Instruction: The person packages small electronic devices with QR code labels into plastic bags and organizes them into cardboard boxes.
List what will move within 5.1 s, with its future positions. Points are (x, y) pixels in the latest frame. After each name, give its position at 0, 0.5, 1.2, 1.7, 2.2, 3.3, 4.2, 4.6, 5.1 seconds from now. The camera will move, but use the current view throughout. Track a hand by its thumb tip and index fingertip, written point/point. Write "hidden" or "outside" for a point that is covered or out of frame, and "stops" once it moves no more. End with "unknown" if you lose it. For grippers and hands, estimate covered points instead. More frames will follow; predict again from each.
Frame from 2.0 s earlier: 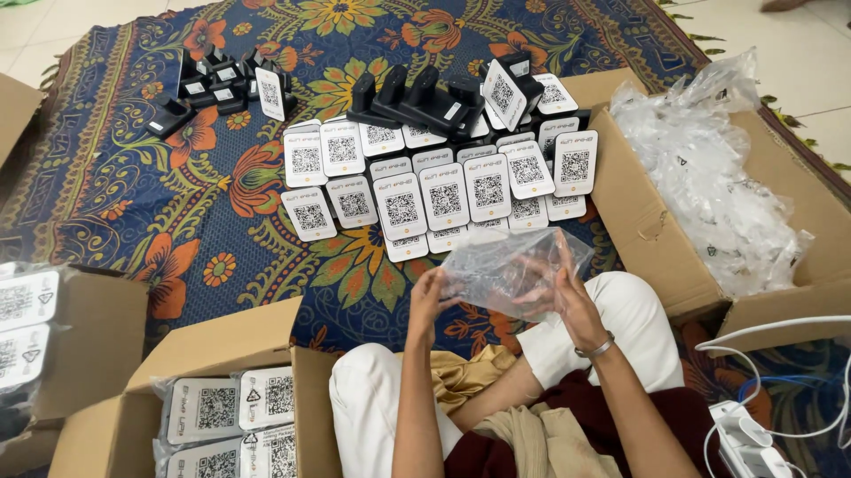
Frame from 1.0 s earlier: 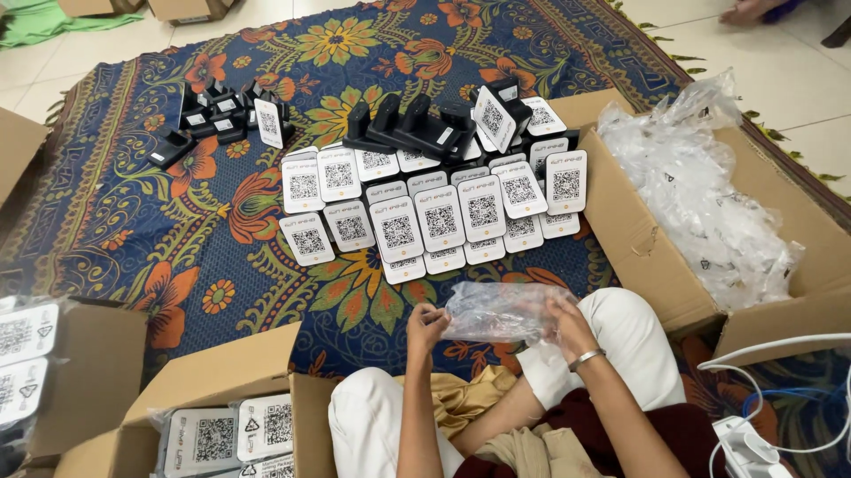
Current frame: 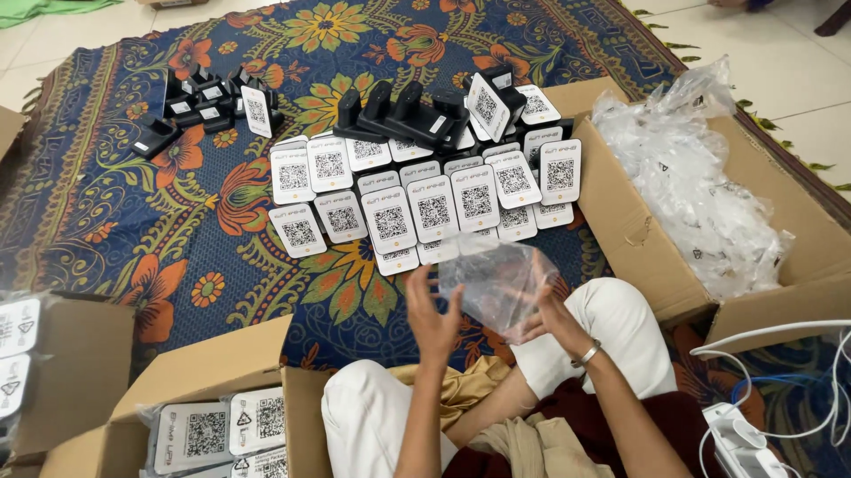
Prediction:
clear plastic bag: (495, 283) (490, 285) (346, 247) (340, 248) (344, 258) (378, 233) (440, 249) (482, 250) (485, 258)
black device with white QR code face: (388, 220) (388, 220) (388, 220) (386, 215) (441, 280) (467, 310) (509, 276) (523, 279) (514, 265)
left hand: (460, 286)/(429, 265) (479, 306)/(486, 292) (333, 293)/(322, 278) (310, 293)/(295, 279) (305, 299)/(291, 282) (315, 251)/(295, 220) (400, 254)/(412, 220) (458, 235)/(462, 220) (476, 235)/(486, 222)
right hand: (549, 285)/(546, 251) (517, 289)/(500, 279) (412, 252)/(407, 246) (373, 208)/(373, 190) (461, 296)/(444, 282) (481, 293)/(480, 295) (551, 266)/(535, 262) (566, 254)/(545, 250) (561, 249)/(538, 243)

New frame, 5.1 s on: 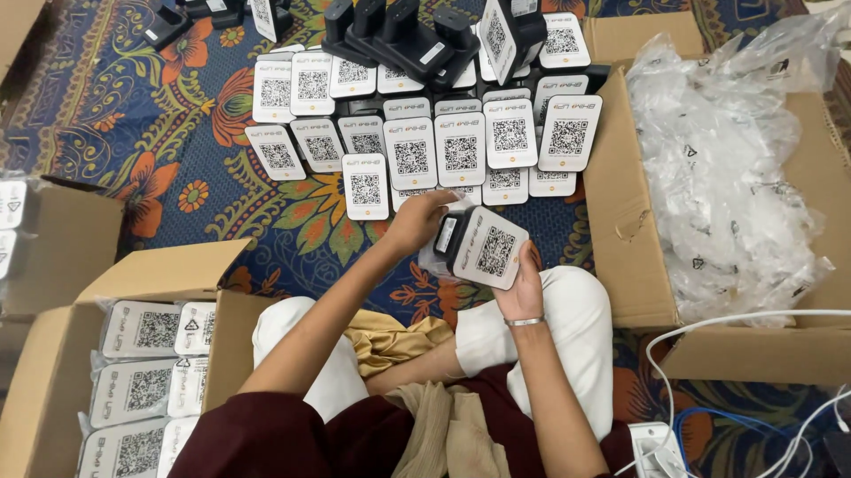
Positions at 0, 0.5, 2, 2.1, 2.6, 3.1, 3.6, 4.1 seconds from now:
clear plastic bag: (441, 239) (414, 244) (402, 287) (404, 287) (415, 280) (406, 273) (393, 287) (403, 296)
black device with white QR code face: (484, 247) (437, 252) (403, 289) (405, 290) (403, 290) (397, 293) (394, 304) (401, 305)
left hand: (441, 210)/(456, 196) (448, 272)/(473, 241) (387, 262)/(408, 261) (407, 258)/(417, 263) (403, 203)/(413, 180) (388, 267)/(387, 264) (384, 255)/(388, 258) (392, 259)/(368, 234)
right hand: (531, 243)/(509, 231) (473, 262)/(465, 258) (415, 307)/(396, 273) (419, 296)/(405, 280) (506, 277)/(511, 254) (409, 282)/(424, 285) (406, 268)/(411, 253) (416, 267)/(427, 262)

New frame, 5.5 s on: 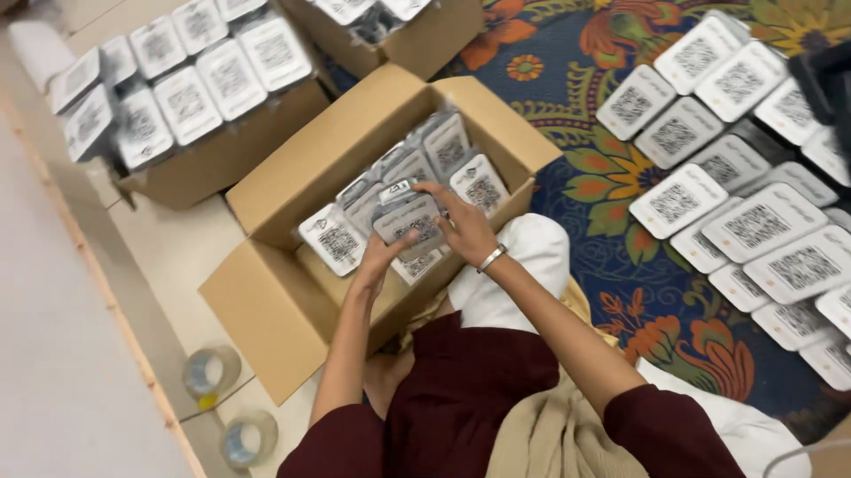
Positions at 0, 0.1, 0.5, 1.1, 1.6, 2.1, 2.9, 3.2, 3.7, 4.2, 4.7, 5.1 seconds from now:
clear plastic bag: (407, 219) (379, 236) (367, 271) (354, 280) (386, 288) hidden hidden hidden hidden hidden hidden hidden
black device with white QR code face: (407, 223) (380, 240) (367, 273) (354, 281) (386, 288) hidden hidden hidden hidden hidden hidden hidden
clear plastic bag: hidden hidden hidden hidden hidden outside (830, 421) (735, 369) (758, 325) (746, 337) (774, 360) (810, 371)
left hand: (414, 236)/(402, 214) (353, 228)/(365, 216) (348, 255)/(357, 251) (371, 250)/(369, 239) (652, 263)/(660, 249) outside (815, 373)/(808, 337) (756, 333)/(745, 317) (712, 257)/(690, 269) (720, 265)/(708, 267) (699, 249)/(700, 246) (701, 295)/(706, 283)
right hand: (437, 220)/(421, 182) (406, 232)/(383, 198) (394, 258)/(367, 227) (393, 264)/(395, 251) (604, 303)/(610, 284) outside outside (775, 388)/(783, 370) outside/(847, 405) (804, 384)/(783, 367) outside outside

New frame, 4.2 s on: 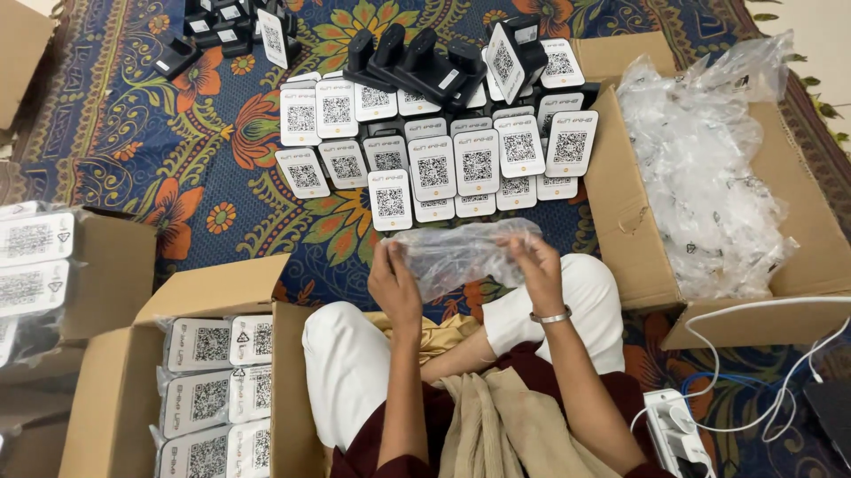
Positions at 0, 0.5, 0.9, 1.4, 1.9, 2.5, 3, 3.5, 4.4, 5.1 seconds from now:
clear plastic bag: (461, 256) (487, 250) (511, 230) (512, 223) (516, 188) (531, 172) (509, 177) (486, 240) (435, 281) (463, 313)
black device with white QR code face: (509, 62) (509, 62) (509, 62) (509, 62) (509, 62) (509, 62) (510, 59) (544, 240) (514, 200) (484, 271)
left hand: (392, 244)/(396, 247) (383, 241)/(389, 232) (430, 251)/(425, 240) (513, 241)/(481, 211) (537, 188)/(531, 159) (490, 185)/(505, 167) (472, 183)/(481, 165) (443, 236)/(442, 221) (396, 270)/(394, 254) (427, 261)/(429, 239)
right hand: (513, 242)/(502, 241) (563, 225)/(540, 199) (580, 227)/(571, 197) (587, 235)/(567, 191) (588, 161)/(540, 126) (568, 132)/(557, 132) (506, 72)/(525, 37) (569, 218)/(548, 219) (529, 226)/(524, 207) (521, 248)/(508, 236)

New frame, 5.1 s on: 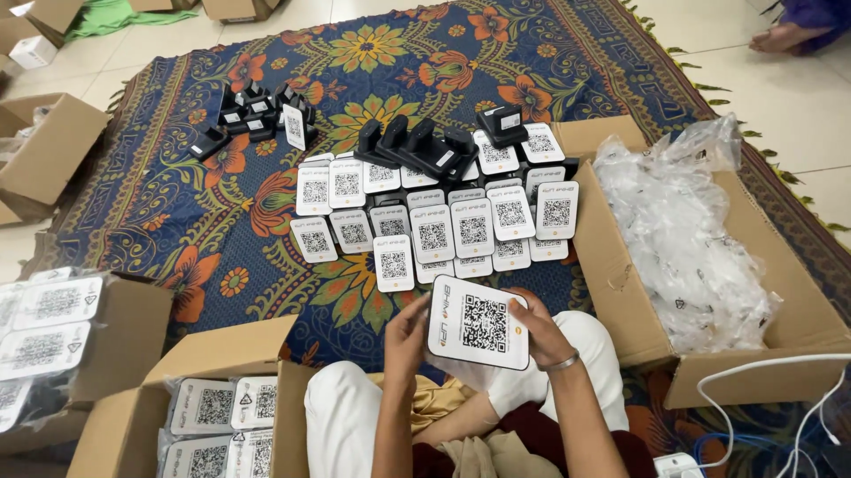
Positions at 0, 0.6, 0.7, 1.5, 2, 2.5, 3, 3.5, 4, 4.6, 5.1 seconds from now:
clear plastic bag: (459, 361) (418, 330) (411, 307) (450, 334) (482, 335) (475, 344) (472, 333) (464, 341) (449, 340) (453, 336) (440, 310)
black device with white QR code face: (479, 323) (474, 318) (476, 305) (446, 330) (480, 344) (465, 356) (463, 347) (461, 350) (449, 349) (452, 341) (444, 314)
left hand: (425, 314)/(427, 294) (451, 340)/(457, 295) (463, 343)/(470, 299) (487, 356)/(503, 322) (472, 335)/(483, 310) (449, 326)/(451, 319) (424, 290)/(417, 265) (455, 311)/(454, 301) (437, 317)/(431, 296) (463, 332)/(454, 314) (417, 327)/(420, 318)
right hand: (511, 301)/(499, 291) (501, 299)/(495, 298) (509, 294)/(501, 296) (464, 331)/(461, 328) (470, 336)/(475, 332) (508, 345)/(503, 342) (477, 293)/(499, 248) (479, 329)/(473, 312) (447, 303)/(448, 301) (479, 315)/(485, 312) (451, 317)/(449, 308)

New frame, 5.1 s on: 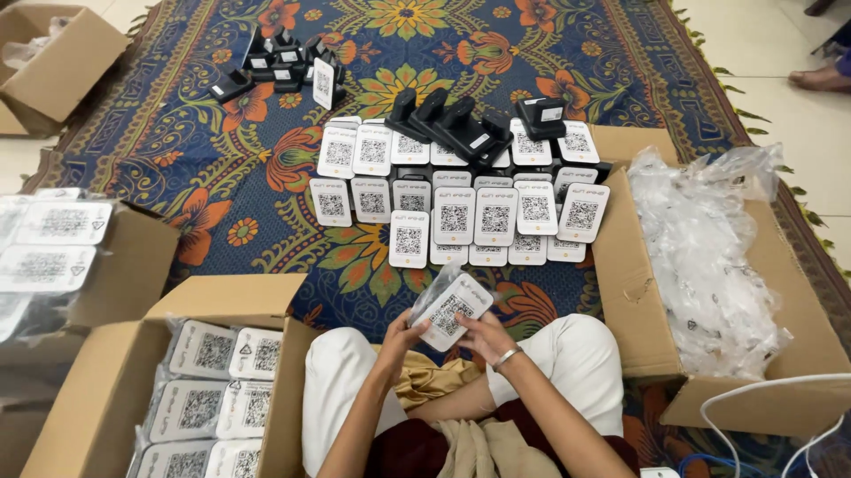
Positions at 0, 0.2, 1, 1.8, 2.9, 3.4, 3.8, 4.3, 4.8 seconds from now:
clear plastic bag: (448, 307) (413, 314) outside outside hidden hidden hidden hidden hidden
black device with white QR code face: (452, 312) (416, 319) outside outside hidden hidden hidden hidden hidden
clear plastic bag: hidden hidden hidden hidden hidden hidden (707, 233) (548, 245) (474, 293)
left hand: (422, 321)/(425, 311) (393, 352)/(388, 323) outside outside (448, 208)/(445, 196) (631, 247)/(633, 233) (604, 274)/(603, 263) (501, 244)/(510, 248) (432, 263)/(447, 270)
right hand: (459, 316)/(457, 305) (424, 329)/(423, 307) (245, 417)/(242, 409) (225, 473)/(233, 467) (455, 223)/(450, 214) (670, 255)/(673, 232) (688, 237)/(693, 218) (563, 286)/(555, 278) (512, 288)/(507, 282)

